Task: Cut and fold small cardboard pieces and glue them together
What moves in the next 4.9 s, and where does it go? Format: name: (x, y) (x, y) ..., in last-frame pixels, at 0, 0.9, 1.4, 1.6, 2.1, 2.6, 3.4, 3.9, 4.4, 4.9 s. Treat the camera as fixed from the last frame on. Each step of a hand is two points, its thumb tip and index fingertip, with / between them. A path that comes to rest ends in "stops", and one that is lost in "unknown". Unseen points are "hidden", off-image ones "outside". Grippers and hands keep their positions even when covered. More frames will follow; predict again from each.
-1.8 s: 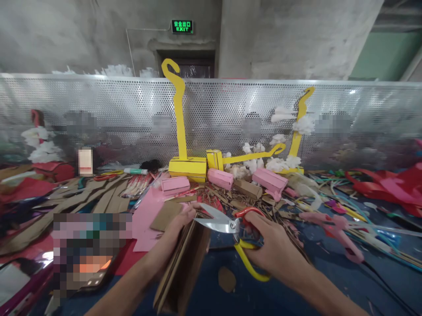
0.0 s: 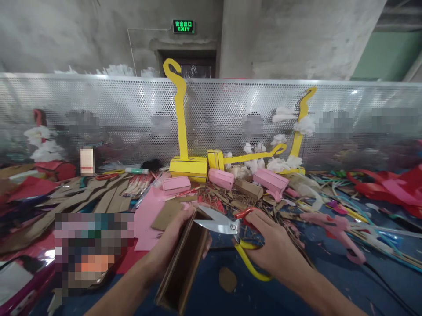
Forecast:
red and yellow handled scissors: (234, 227) (236, 227) (237, 226) (241, 218) (245, 214) (238, 221) (224, 237) stops
long open cardboard box: (184, 262) (183, 263) (183, 262) (193, 252) (201, 214) (194, 214) (200, 204) stops
left hand: (195, 208)/(209, 222) (195, 204)/(210, 206) (196, 206)/(210, 206) (196, 205)/(203, 202) (206, 225)/(198, 200) (203, 221)/(191, 202) (198, 223)/(182, 210) stops
right hand: (240, 237)/(244, 230) (246, 237)/(243, 233) (249, 237)/(249, 237) (240, 230)/(254, 234) (239, 222)/(240, 222) (231, 244)/(236, 238) (232, 269)/(241, 262) (232, 272)/(241, 265) (229, 270)/(240, 266) (231, 266)/(239, 264)

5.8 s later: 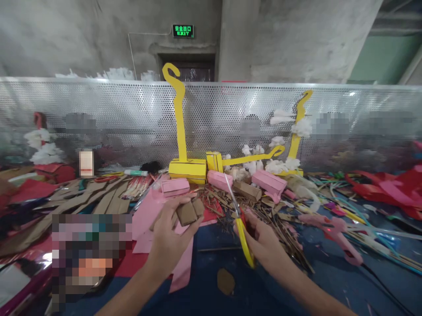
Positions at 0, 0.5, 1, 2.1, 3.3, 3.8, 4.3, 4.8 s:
red and yellow handled scissors: (238, 213) (234, 220) (234, 229) (258, 231) stops
long open cardboard box: (191, 212) (192, 209) (196, 211) (210, 226) (213, 233) stops
flat square cardboard piece: (157, 219) (157, 219) (157, 219) (157, 219) (171, 217) (172, 209) (173, 201) (172, 200)
small cardboard strip: hidden hidden hidden (233, 179) (247, 192) (241, 191) hidden hidden
left hand: (198, 218)/(188, 203) (198, 217)/(190, 199) (176, 196)/(180, 190) (200, 226)/(200, 208) (178, 215)/(175, 205) unknown
right hand: (234, 229)/(236, 228) (243, 232)/(243, 226) (250, 223)/(242, 219) (232, 193)/(234, 202) (245, 201)/(243, 208) (246, 203)/(240, 207) (246, 207)/(240, 209) (228, 240)/(222, 211)

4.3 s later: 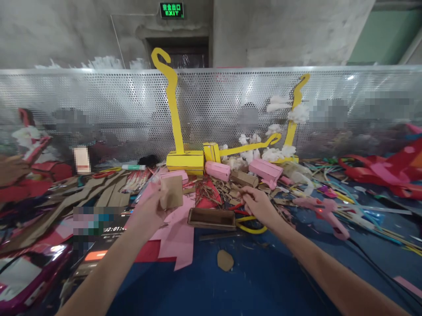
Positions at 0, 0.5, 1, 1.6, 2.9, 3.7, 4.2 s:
long open cardboard box: (212, 219) (212, 218) (216, 194) (205, 196) (202, 190) stops
flat square cardboard piece: (171, 191) (171, 190) (175, 191) (181, 197) (210, 207) stops
left hand: (171, 189)/(171, 186) (173, 188)/(173, 180) (174, 189)/(174, 186) (181, 200)/(182, 187) (211, 222)/(214, 223) (207, 219)/(211, 219) (204, 218)/(195, 229)
right hand: (243, 194)/(237, 196) (226, 224)/(220, 199) (220, 207)/(222, 187) (222, 213)/(213, 202) (215, 219)/(214, 216) (213, 218)/(210, 212) (214, 218)/(210, 209)

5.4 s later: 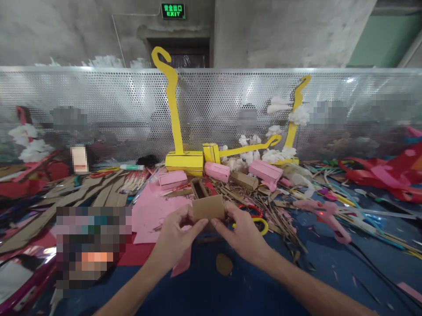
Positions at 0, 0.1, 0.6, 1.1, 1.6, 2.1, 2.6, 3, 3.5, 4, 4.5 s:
flat square cardboard piece: (208, 208) (208, 208) (209, 209) (210, 212) (210, 214) (209, 215) (210, 214) (209, 213) (211, 216) (211, 219) (211, 222)
left hand: (205, 220)/(200, 224) (205, 220)/(200, 225) (203, 215)/(200, 214) (202, 219)/(194, 225) (203, 218)/(202, 216) (202, 218)/(199, 223) (201, 219)/(198, 223) (197, 218)/(202, 216) (200, 222)/(205, 217) (203, 226)/(210, 226) (204, 228)/(210, 227)
right hand: (216, 220)/(212, 215) (216, 220)/(212, 216) (214, 221)/(210, 213) (215, 219)/(220, 219) (215, 222)/(213, 218) (215, 219)/(216, 224) (215, 218)/(213, 215) (224, 208)/(214, 208) (222, 219)/(220, 218) (217, 227)/(214, 226) (218, 228)/(217, 227)

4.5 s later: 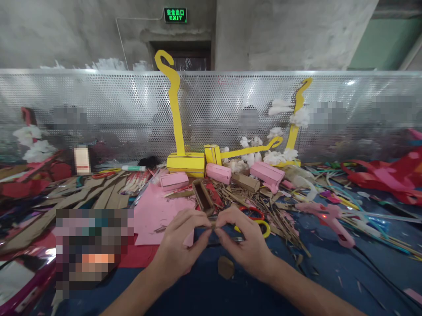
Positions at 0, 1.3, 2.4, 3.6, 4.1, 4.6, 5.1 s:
red and yellow handled scissors: (255, 219) (255, 219) (255, 219) (241, 208) (229, 216) (222, 224) (220, 226)
flat square cardboard piece: (213, 224) (214, 227) (208, 216) (177, 191) (177, 185) (190, 192) (190, 191)
left hand: (205, 230)/(212, 229) (207, 231)/(212, 232) (204, 217)/(203, 214) (182, 198)/(179, 187) (185, 199)/(186, 194) (197, 207)/(197, 219) (196, 207)/(198, 218)
right hand: (220, 230)/(219, 229) (221, 235)/(218, 231) (222, 210)/(223, 213) (254, 215)/(252, 206) (231, 230)/(234, 216) (224, 238)/(229, 244) (223, 242)/(224, 243)

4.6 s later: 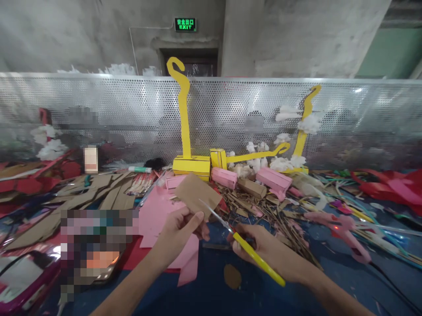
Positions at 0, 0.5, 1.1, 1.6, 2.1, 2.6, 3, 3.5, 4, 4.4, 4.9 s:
red and yellow handled scissors: (231, 231) (230, 233) (230, 233) (230, 234) (229, 233) (231, 241) stops
right hand: (232, 245)/(236, 251) (230, 249)/(231, 251) (230, 248)/(237, 253) (225, 254)/(235, 252) (224, 257)/(237, 255) (224, 267)/(229, 252) (225, 265)/(238, 256) (224, 265)/(231, 256) (226, 262)/(229, 258) (221, 275)/(234, 260) (219, 264)/(230, 259)

